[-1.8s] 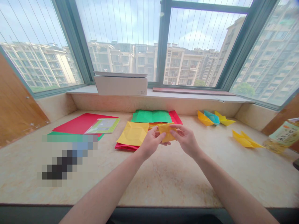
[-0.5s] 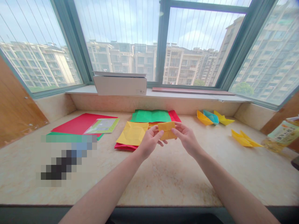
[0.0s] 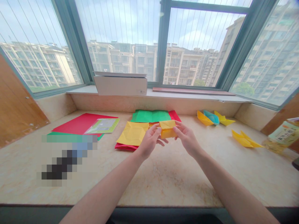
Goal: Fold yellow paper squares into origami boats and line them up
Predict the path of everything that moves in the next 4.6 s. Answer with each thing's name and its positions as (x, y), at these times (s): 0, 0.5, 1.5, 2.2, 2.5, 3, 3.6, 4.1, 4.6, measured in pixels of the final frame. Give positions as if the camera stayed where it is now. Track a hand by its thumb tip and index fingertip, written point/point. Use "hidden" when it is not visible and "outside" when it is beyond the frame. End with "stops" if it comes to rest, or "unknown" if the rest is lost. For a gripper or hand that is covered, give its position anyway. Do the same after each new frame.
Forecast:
folded yellow paper square: (168, 129) (166, 131) (164, 133) (168, 136) (167, 139) (165, 138) (165, 134) (166, 141) (166, 141)
left hand: (163, 128)/(166, 127) (162, 127)/(164, 133) (163, 128)/(161, 124) (167, 131)/(168, 130) (166, 131)/(167, 131) (162, 126)/(166, 134) (165, 130)/(166, 129) (168, 134)/(167, 134) (165, 131)/(165, 137)
right hand: (174, 127)/(171, 121) (170, 134)/(169, 119) (174, 136)/(163, 131) (172, 129)/(171, 131) (170, 133)/(166, 130) (172, 135)/(166, 131) (172, 129)/(167, 125) (170, 131)/(167, 136) (169, 132)/(169, 139)

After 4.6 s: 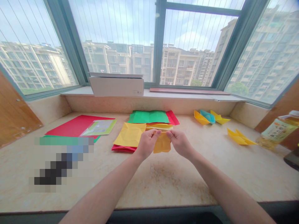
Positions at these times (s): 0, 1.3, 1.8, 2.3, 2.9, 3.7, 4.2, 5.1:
folded yellow paper square: (163, 141) (159, 132) (160, 133) (161, 132) (166, 129) (165, 125) (162, 124) (162, 126)
left hand: (162, 131)/(162, 137) (157, 126)/(159, 130) (159, 129)/(161, 130) (160, 129)/(164, 128) (165, 134)/(164, 123) (164, 131)/(163, 129) (163, 131)/(166, 132) (162, 129)/(153, 121)
right hand: (166, 132)/(166, 140) (168, 135)/(162, 126) (163, 144)/(157, 138) (163, 142)/(158, 141) (167, 132)/(163, 135) (169, 131)/(164, 130) (169, 131)/(166, 130) (168, 131)/(171, 117)

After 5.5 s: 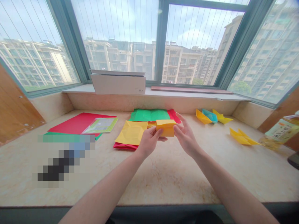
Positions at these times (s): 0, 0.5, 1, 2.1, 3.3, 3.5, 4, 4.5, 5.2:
left hand: (165, 129)/(166, 131) (168, 132)/(169, 136) (166, 130)/(168, 134) (168, 132)/(169, 135) (160, 126)/(165, 134) (162, 127)/(162, 132) (163, 128)/(165, 136) (161, 128)/(163, 137) (158, 126)/(159, 135)
right hand: (175, 127)/(175, 114) (169, 129)/(168, 125) (169, 131)/(169, 122) (169, 131)/(168, 124) (171, 132)/(166, 131) (169, 131)/(167, 123) (172, 126)/(167, 129) (172, 127)/(167, 133) (167, 131)/(164, 141)

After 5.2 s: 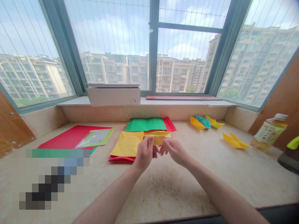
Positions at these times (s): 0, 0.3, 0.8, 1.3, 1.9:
left hand: (154, 137)/(155, 145) (161, 140)/(159, 144) (166, 148)/(166, 153) (166, 148)/(166, 154) (166, 148)/(165, 151)
right hand: (163, 140)/(161, 151) (166, 137)/(164, 147) (164, 142)/(162, 150) (164, 139)/(164, 149) (167, 136)/(166, 147)

